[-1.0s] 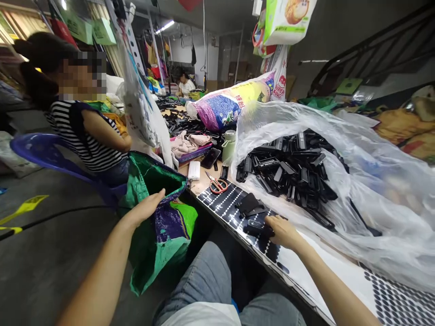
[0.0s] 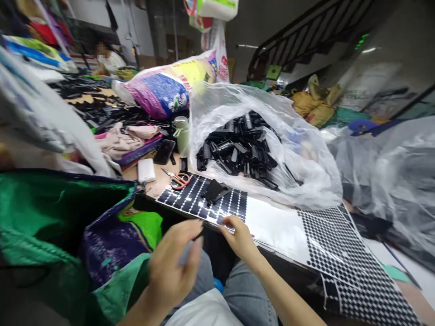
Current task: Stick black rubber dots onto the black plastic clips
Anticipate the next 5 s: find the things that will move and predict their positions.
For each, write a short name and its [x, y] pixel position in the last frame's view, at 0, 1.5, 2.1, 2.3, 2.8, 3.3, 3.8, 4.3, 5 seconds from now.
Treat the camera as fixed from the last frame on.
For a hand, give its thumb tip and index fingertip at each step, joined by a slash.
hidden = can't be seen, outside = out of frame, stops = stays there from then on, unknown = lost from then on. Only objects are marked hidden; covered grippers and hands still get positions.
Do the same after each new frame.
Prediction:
black plastic clip: hidden [265, 173] [260, 225] [261, 227] [260, 230] [260, 230] [262, 231] [264, 228] [266, 228]
right hand: [221, 225]/[222, 224] [259, 230]/[257, 229] [282, 227]/[283, 233] [281, 230]/[283, 237] [278, 234]/[280, 240] [279, 234]/[280, 240] [282, 233]/[282, 240] [311, 249]/[311, 252] [284, 230]/[282, 234]

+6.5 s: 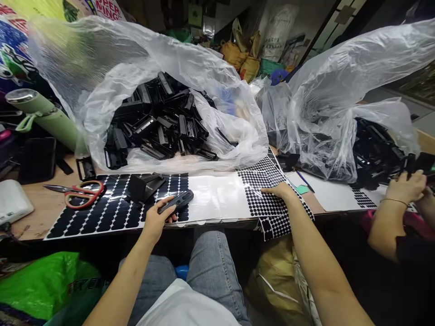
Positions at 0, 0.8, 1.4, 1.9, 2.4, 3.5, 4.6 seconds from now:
black plastic clip: [177, 202] [175, 203] [159, 209] hidden hidden hidden hidden
white sheet of black rubber dots: [272, 195] [267, 190] [259, 196] stops
left hand: [177, 205]/[174, 197] [172, 204]/[171, 196] [158, 218]/[156, 204] unknown
right hand: [264, 185]/[272, 185] [306, 179]/[312, 179] [211, 196]/[212, 197] [185, 211]/[188, 212] [222, 209]/[223, 213] [207, 205]/[209, 207] [183, 194]/[185, 198]

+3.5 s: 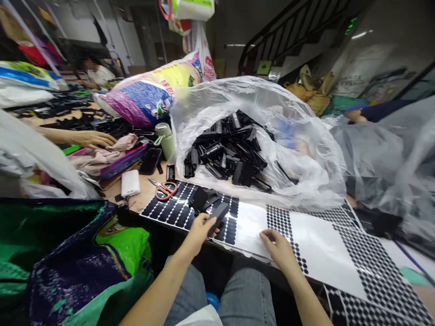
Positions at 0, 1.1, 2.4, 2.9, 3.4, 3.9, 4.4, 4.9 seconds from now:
black plastic clip: [217, 218] [218, 222] [237, 240] [248, 238] [251, 237] [251, 240] [249, 238] [238, 227]
left hand: [217, 217]/[213, 222] [219, 230]/[218, 217] [242, 252]/[248, 233] [246, 246]/[247, 230] [251, 247]/[250, 230] [255, 251]/[255, 233] [254, 248]/[253, 232] [237, 231]/[238, 229]
right hand: [262, 234]/[262, 237] [241, 214]/[240, 218] [245, 239]/[245, 246] [273, 231]/[278, 228] [303, 242]/[302, 246] [264, 240]/[263, 245] [260, 237]/[261, 240] [237, 176]/[253, 169]

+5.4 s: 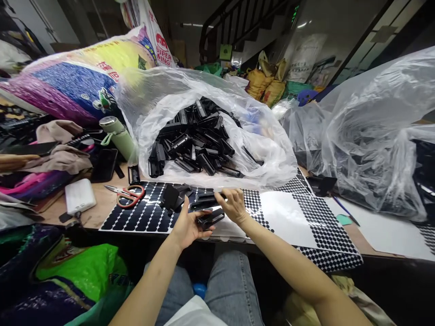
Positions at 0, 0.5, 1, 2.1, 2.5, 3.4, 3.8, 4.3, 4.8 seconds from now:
black plastic clip: [211, 218] [206, 218] [211, 225] [204, 220] [185, 211] [182, 218] [195, 218] [206, 226] [210, 226]
black plastic clip: [211, 197] [219, 206] [225, 217] [217, 211] [198, 200] [194, 209] [209, 210] [212, 216] [215, 216]
black plastic clip: [202, 205] [165, 206] stops
left hand: [189, 197]/[211, 212] [208, 209]/[206, 211] [214, 216]/[210, 217] [205, 208]/[204, 212] [186, 201]/[182, 207] [177, 206]/[176, 212] [191, 204]/[188, 212] [210, 210]/[207, 215] [212, 210]/[211, 214]
right hand: [223, 196]/[215, 194] [241, 207]/[234, 200] [266, 219]/[267, 224] [220, 208]/[224, 202] [211, 209]/[213, 208] [212, 211]/[213, 215] [229, 204]/[229, 208] [219, 218]/[220, 224] [220, 218]/[220, 223]

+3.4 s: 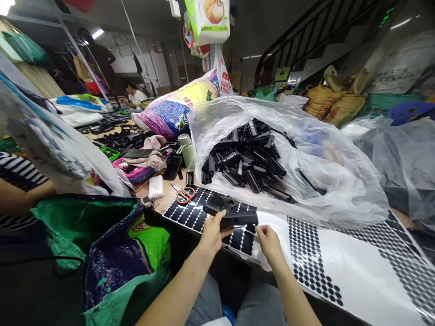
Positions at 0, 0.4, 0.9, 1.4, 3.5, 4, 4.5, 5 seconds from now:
black plastic clip: [228, 223] [240, 226] [251, 238] [254, 239] hidden hidden hidden [239, 223]
black plastic clip: [240, 218] [255, 223] [258, 230] [261, 232] [218, 209] [212, 203] [237, 214] [261, 230]
black plastic clip: [212, 209] [212, 209] [212, 209] [212, 209] [212, 209] [212, 209] [212, 209] [233, 202]
black oblong rubber pad: hidden hidden hidden hidden hidden hidden [272, 205] [295, 216]
left hand: [225, 210]/[223, 216] [238, 212]/[234, 218] [256, 223]/[252, 227] [259, 224]/[257, 228] [202, 206]/[205, 209] [206, 204]/[209, 204] [231, 218]/[232, 213] [243, 214]/[243, 220]
right hand: [255, 226]/[256, 231] [279, 224]/[278, 228] [266, 235]/[267, 241] [267, 235]/[267, 240] [207, 219]/[218, 221] [210, 214]/[212, 219] [271, 214]/[278, 213] [276, 223]/[293, 218]

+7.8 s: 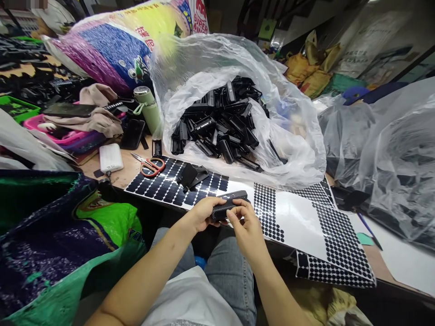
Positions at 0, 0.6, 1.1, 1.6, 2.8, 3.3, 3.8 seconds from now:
black plastic clip: [235, 196] [238, 195] [239, 195] [238, 194] [206, 174] [222, 180] [212, 172]
black plastic clip: [224, 211] [227, 210] [217, 200] [214, 201] [212, 181] [227, 192] [223, 186]
left hand: [225, 201]/[226, 205] [226, 202]/[228, 206] [213, 194]/[216, 200] [210, 194]/[213, 200] [219, 191]/[213, 191] [226, 202]/[223, 199] [222, 192]/[220, 185]
right hand: [230, 210]/[228, 218] [231, 211]/[238, 211] [275, 214]/[275, 217] [260, 207]/[258, 210] [230, 200]/[233, 189] [231, 202]/[230, 197] [231, 202]/[229, 199]

